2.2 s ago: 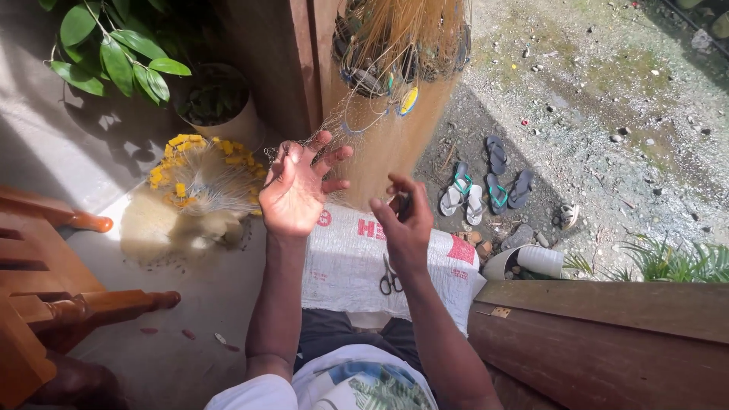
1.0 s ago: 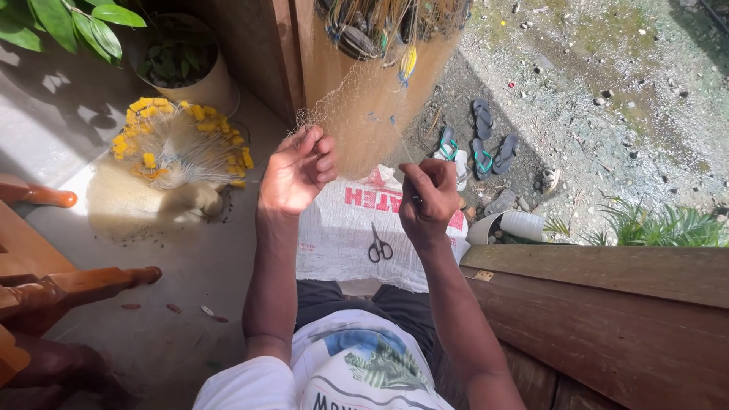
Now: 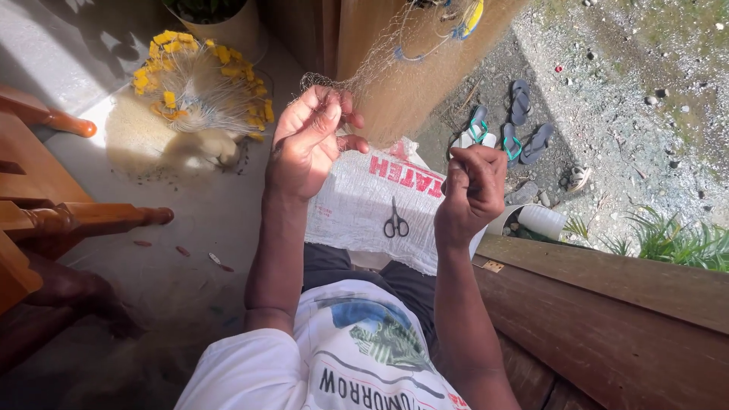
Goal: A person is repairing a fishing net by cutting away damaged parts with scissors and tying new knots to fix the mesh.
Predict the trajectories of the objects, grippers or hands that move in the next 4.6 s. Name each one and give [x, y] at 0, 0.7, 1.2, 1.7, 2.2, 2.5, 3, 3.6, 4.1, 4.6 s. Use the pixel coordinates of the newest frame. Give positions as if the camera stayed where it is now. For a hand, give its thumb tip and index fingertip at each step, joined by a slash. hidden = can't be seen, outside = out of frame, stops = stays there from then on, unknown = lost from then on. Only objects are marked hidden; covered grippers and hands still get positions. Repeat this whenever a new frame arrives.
tan fine-mesh fishing net: [393, 63] [378, 65] [375, 65] [378, 71] [377, 76] [365, 79] [367, 91] [370, 97] stops
dark netting needle: [469, 186] [444, 226] [399, 233] [387, 251] [406, 172] [399, 153] [414, 160] [420, 164] [419, 163] [420, 155]
left hand: [336, 106]/[339, 105] [335, 123]/[333, 119] [326, 125]/[318, 122] [331, 128]/[309, 128] [336, 133]/[312, 133] [337, 137]/[314, 137] [325, 143]/[322, 132] [319, 137]/[320, 127] [333, 142]/[323, 130] [344, 129]/[322, 128]
right hand: [456, 159]/[451, 150] [429, 215]/[424, 210] [372, 215]/[369, 205] [359, 241]/[354, 232] [375, 167]/[394, 128] [369, 133]/[365, 127] [390, 141]/[387, 140] [400, 143]/[395, 139] [402, 142]/[398, 141] [401, 136]/[399, 134]

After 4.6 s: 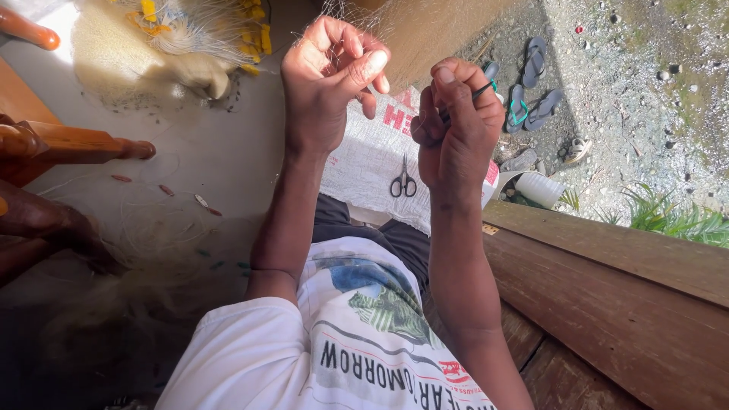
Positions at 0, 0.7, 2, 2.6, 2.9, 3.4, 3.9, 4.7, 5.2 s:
tan fine-mesh fishing net: [421, 28] [409, 35] [393, 39] [402, 28] [398, 33] [398, 34] [391, 37] [407, 36] [404, 40]
dark netting needle: [465, 102] [472, 152] [417, 79] [363, 147] [319, 197] [443, 133] [400, 137] [380, 147] [404, 107]
left hand: [380, 60]/[353, 56] [361, 66]/[337, 61] [386, 95]/[367, 89] [375, 98]/[359, 91] [367, 98]/[343, 90] [380, 101]/[349, 83] [378, 105]/[351, 92] [381, 97]/[348, 76] [384, 101]/[353, 82]
right hand: [446, 77]/[443, 75] [495, 128]/[482, 109] [402, 85]/[416, 86] [339, 175]/[332, 184] [319, 218]/[309, 214] [424, 134]/[425, 123] [392, 135]/[391, 121] [377, 152]/[380, 138] [404, 113]/[408, 90]

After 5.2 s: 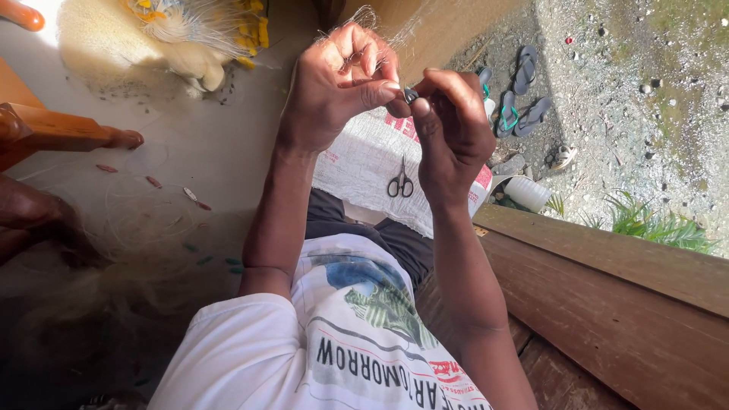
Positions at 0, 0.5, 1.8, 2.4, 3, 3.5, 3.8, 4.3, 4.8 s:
tan fine-mesh fishing net: [419, 32] [412, 34] [394, 30] [387, 31] [395, 32] [398, 31] [397, 32] [394, 36] [401, 35]
dark netting needle: [415, 99] [426, 143] [420, 155] [429, 165] [401, 167] [384, 169] [381, 169] [377, 172] [421, 163]
left hand: [395, 92]/[365, 72] [384, 79]/[355, 66] [373, 94]/[356, 81] [367, 92]/[348, 82] [369, 100]/[354, 90] [371, 107]/[357, 96] [370, 112]/[357, 101] [371, 109]/[355, 101] [364, 91]/[348, 77]
right hand: [415, 105]/[420, 83] [388, 141]/[390, 135] [390, 138]/[389, 134] [406, 152]/[403, 152] [379, 160]/[375, 158] [364, 160]/[358, 157] [361, 160]/[355, 157] [359, 161]/[353, 158] [394, 157]/[392, 152]

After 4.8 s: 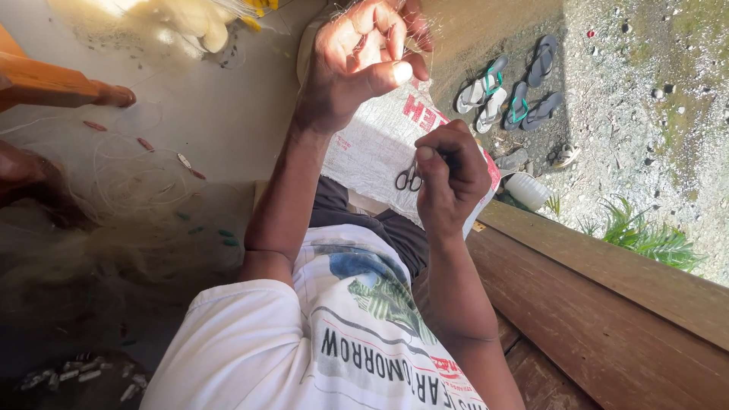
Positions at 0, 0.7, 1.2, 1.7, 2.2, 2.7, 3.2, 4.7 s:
tan fine-mesh fishing net: [456, 23] [452, 26] [457, 31] [465, 36] [471, 35] [470, 37] [463, 40] [460, 17]
dark netting needle: [449, 163] [448, 165] [419, 169] [450, 150] [452, 149] [446, 156] [420, 157] [642, 3]
left hand: [403, 80]/[389, 62] [419, 86]/[391, 71] [424, 96]/[402, 79] [412, 69]/[411, 64] [417, 60]/[416, 43] [441, 74]/[417, 59] [433, 82]/[403, 67] [421, 39]/[400, 33]
right hand: [421, 153]/[420, 148] [422, 159]/[422, 155] [395, 163]/[392, 160] [426, 143]/[425, 142] [425, 141]/[424, 138] [418, 146]/[417, 146] [397, 153]/[394, 152] outside

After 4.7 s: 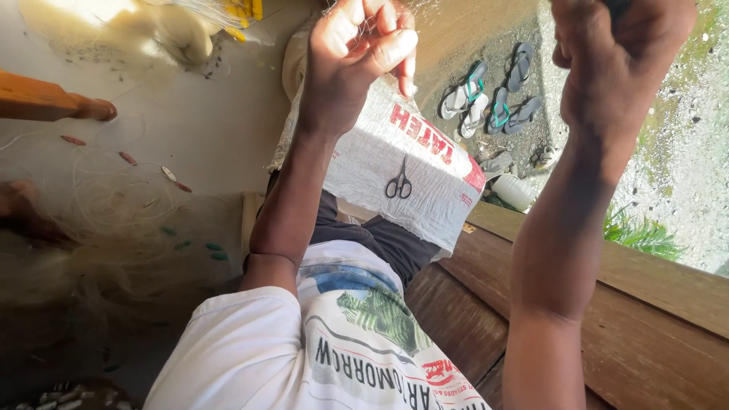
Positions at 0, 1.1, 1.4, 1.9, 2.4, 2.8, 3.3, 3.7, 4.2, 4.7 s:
tan fine-mesh fishing net: [444, 25] [470, 20] [467, 26] [461, 25] [465, 27] [455, 26] [466, 26] [453, 27] [439, 13] outside
dark netting needle: [617, 9] [436, 179] [438, 169] [441, 171] [444, 169] [435, 164] [435, 170] [489, 170] [557, 23] [460, 72]
left hand: [407, 47]/[387, 41] [424, 82]/[403, 58] [417, 66]/[431, 33] [423, 62]/[437, 59] [405, 71]/[417, 80] [430, 77]/[470, 69] [436, 63]/[446, 56] [437, 89]/[435, 82] [428, 70]/[431, 64] [411, 55]/[415, 52]
right hand: [575, 1]/outside [411, 170]/[411, 162] [414, 156]/[414, 150] [418, 157]/[419, 149] [421, 159]/[422, 151] [412, 152]/[411, 145] [408, 155]/[408, 148] [449, 156]/[446, 148] [509, 35]/[511, 1] [456, 77]/[453, 51]

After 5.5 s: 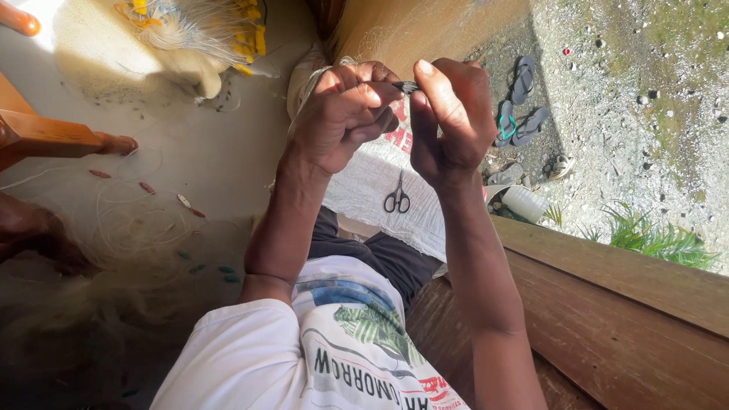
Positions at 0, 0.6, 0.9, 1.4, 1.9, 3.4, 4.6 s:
tan fine-mesh fishing net: [399, 32] [395, 34] [400, 35] [401, 39] [411, 36] [404, 43] [410, 48]
dark netting needle: [410, 88] [417, 98] [401, 102] [442, 96] [492, 137] [419, 101] [478, 153]
left hand: [376, 100]/[391, 90] [379, 96]/[393, 86] [393, 83]/[399, 85] [381, 79]/[389, 80] [385, 83]/[388, 78] [386, 95]/[396, 92] [399, 101]/[399, 101]
right hand: [413, 91]/[415, 68] [383, 89]/[390, 78] [382, 129]/[384, 123] [431, 101]/[446, 74] [499, 165]/[514, 146] [412, 107]/[421, 90] [488, 173]/[489, 157]

